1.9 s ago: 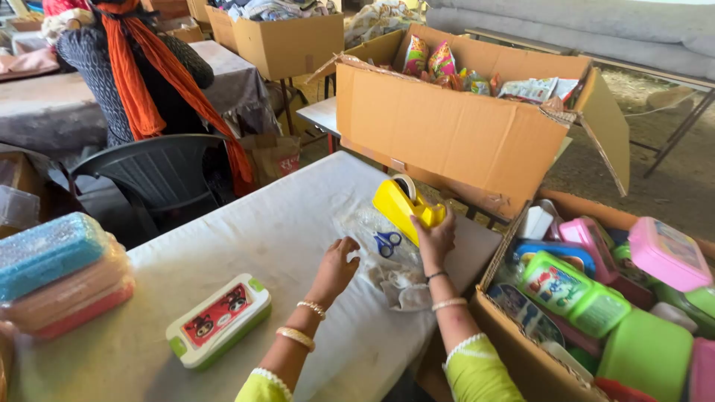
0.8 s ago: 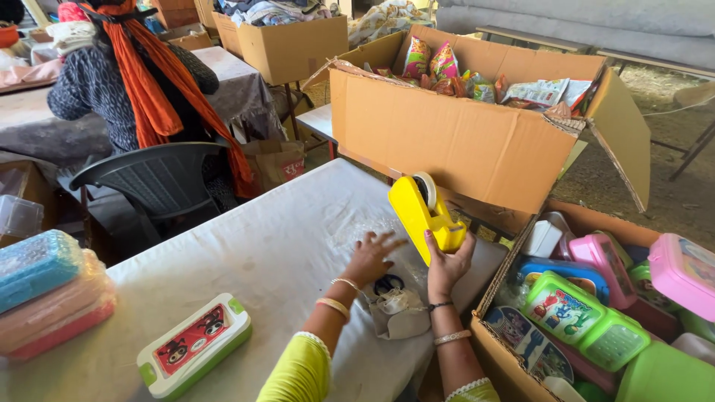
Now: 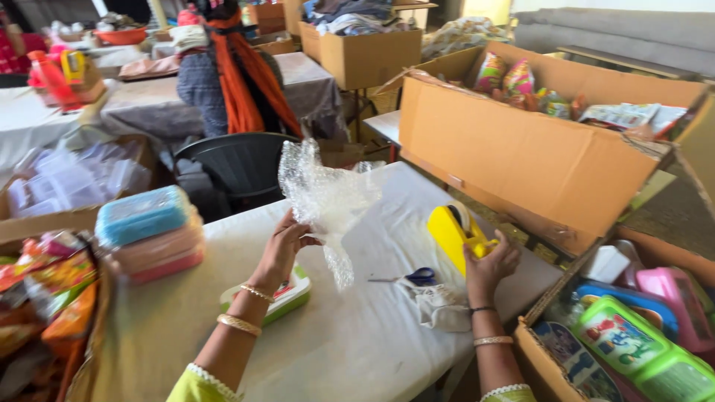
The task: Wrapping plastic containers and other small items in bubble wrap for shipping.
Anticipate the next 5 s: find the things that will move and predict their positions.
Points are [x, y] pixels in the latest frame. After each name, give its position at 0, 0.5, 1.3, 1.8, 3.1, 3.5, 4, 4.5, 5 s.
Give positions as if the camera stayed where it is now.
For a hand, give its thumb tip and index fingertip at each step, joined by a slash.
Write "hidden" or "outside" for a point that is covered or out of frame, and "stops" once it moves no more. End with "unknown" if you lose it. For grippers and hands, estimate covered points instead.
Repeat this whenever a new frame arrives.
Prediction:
clear bubble wrap sheet: [326, 204] [243, 262] [261, 327] [292, 328] [315, 327] [334, 341] [306, 329] [309, 354] [318, 354]
left hand: [306, 223]/[314, 202] [198, 268]/[208, 243] [261, 306]/[281, 288] [190, 296]/[174, 277] [221, 314]/[207, 294] [235, 390]/[250, 379] [212, 335]/[217, 323] [186, 331]/[196, 314] outside/[251, 400]
right hand: [464, 243]/[498, 233] [425, 265]/[419, 262] [267, 302]/[267, 262] [373, 245]/[372, 240] [362, 369]/[347, 333] [384, 381]/[366, 351] [317, 338]/[322, 299] [352, 365]/[357, 329] [367, 337]/[359, 313]

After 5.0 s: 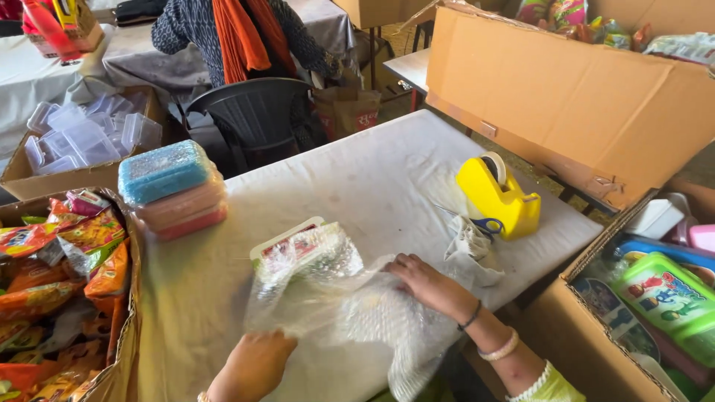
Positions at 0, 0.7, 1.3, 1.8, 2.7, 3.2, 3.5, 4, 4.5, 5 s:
blue-handled scissors: [483, 224] [483, 224] [483, 224] [478, 225] [469, 221] [460, 371] [448, 366] [447, 359] [437, 339] [434, 333]
clear bubble wrap sheet: [349, 307] [363, 312] [307, 311] [295, 292] stops
left hand: [278, 357]/[286, 349] [284, 319]/[302, 299] [373, 323]/[374, 278] [367, 300]/[374, 275] [375, 331]/[394, 304] [379, 333]/[399, 304] stops
right hand: [395, 291]/[386, 269] [382, 324]/[374, 286] [366, 285]/[353, 263] [488, 228]/[480, 219] [471, 240]/[477, 218] [460, 389]/[461, 387] [450, 383]/[450, 376] [451, 374]/[446, 361] [438, 353]/[441, 355] [434, 346]/[441, 347]

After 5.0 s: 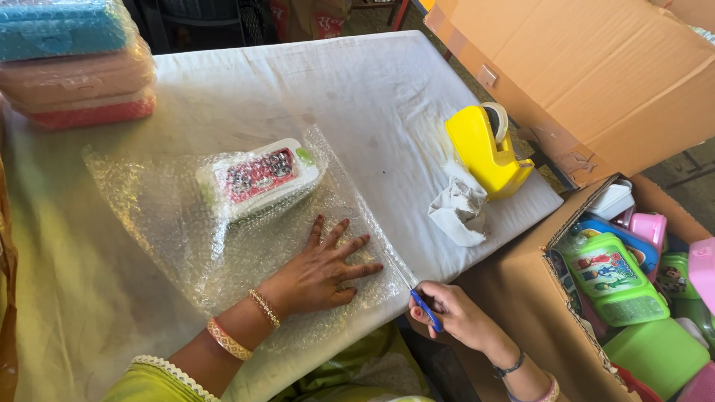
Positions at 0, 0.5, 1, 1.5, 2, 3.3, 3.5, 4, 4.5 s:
blue-handled scissors: [419, 299] [415, 290] [408, 277] [400, 262] [394, 245] [394, 236] stops
clear bubble wrap sheet: [263, 237] [267, 236] [263, 239] [261, 241] [263, 245] [273, 246] stops
left hand: [357, 294]/[383, 267] [357, 295]/[384, 268] [359, 296]/[387, 268] [357, 294]/[385, 268] [358, 294]/[385, 267] [353, 251]/[345, 212] [356, 258]/[349, 213] [357, 258]/[352, 212] [358, 262]/[348, 203]
right hand: [412, 312]/[415, 311] [409, 302]/[414, 303] [401, 291]/[405, 287] [404, 276]/[399, 267] [396, 257]/[393, 248] [390, 248]/[396, 247] [395, 245]/[389, 243] [381, 242]/[388, 239] [386, 244]/[392, 242]

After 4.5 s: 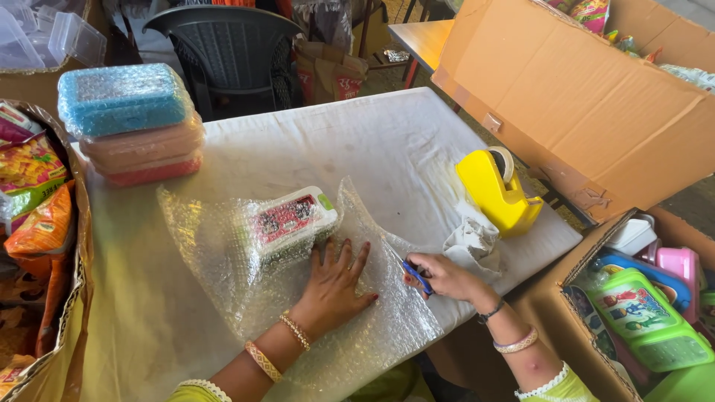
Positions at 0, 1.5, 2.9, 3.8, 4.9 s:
blue-handled scissors: [408, 268] [392, 245] [391, 225] [397, 229] [413, 217]
clear bubble wrap sheet: [299, 284] [306, 285] [328, 278] [358, 274] [355, 301]
left hand: [376, 297]/[365, 240] [382, 298]/[363, 232] [371, 254]/[356, 241] [376, 196]/[376, 193] [361, 211]/[356, 192]
right hand: [402, 280]/[408, 278] [386, 260]/[395, 256] [390, 238]/[393, 236] [401, 248]/[392, 241] [409, 222]/[405, 226]

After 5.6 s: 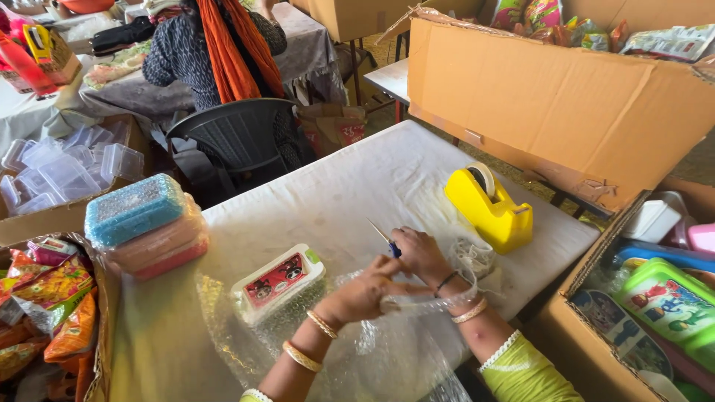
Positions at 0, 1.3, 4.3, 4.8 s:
blue-handled scissors: [391, 246] [388, 267] [423, 250] [397, 251]
clear bubble wrap sheet: [335, 341] [335, 341] [333, 298] [335, 332]
left hand: [401, 318]/[433, 295] [377, 259]/[377, 254] outside/[302, 398] [340, 325]/[317, 274]
right hand: [386, 254]/[400, 245] [401, 297]/[397, 264] [351, 328]/[351, 281] [398, 263]/[394, 249]

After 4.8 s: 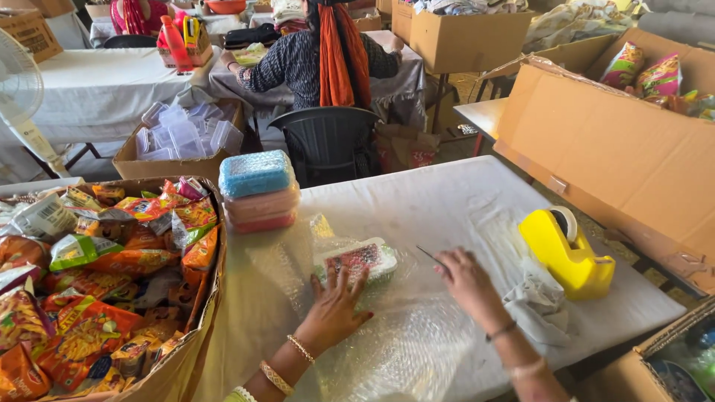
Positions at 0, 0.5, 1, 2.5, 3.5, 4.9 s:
blue-handled scissors: [438, 262] [464, 264] [487, 265] stops
clear bubble wrap sheet: [369, 318] [380, 315] [377, 323] [354, 325] [351, 312] [369, 326]
green and white lunch box with red picture: [355, 264] [355, 264] [373, 267] [373, 215] [341, 275] [340, 283]
left hand: [374, 314]/[364, 266] [357, 335]/[359, 274] [353, 335]/[360, 271] [342, 301]/[323, 253] [293, 260]/[285, 238] [301, 331]/[301, 330]
right hand: [436, 276]/[434, 263] [417, 246]/[424, 242] [401, 252]/[398, 239] [404, 230]/[389, 224] [365, 312]/[353, 269] [417, 261]/[413, 269]

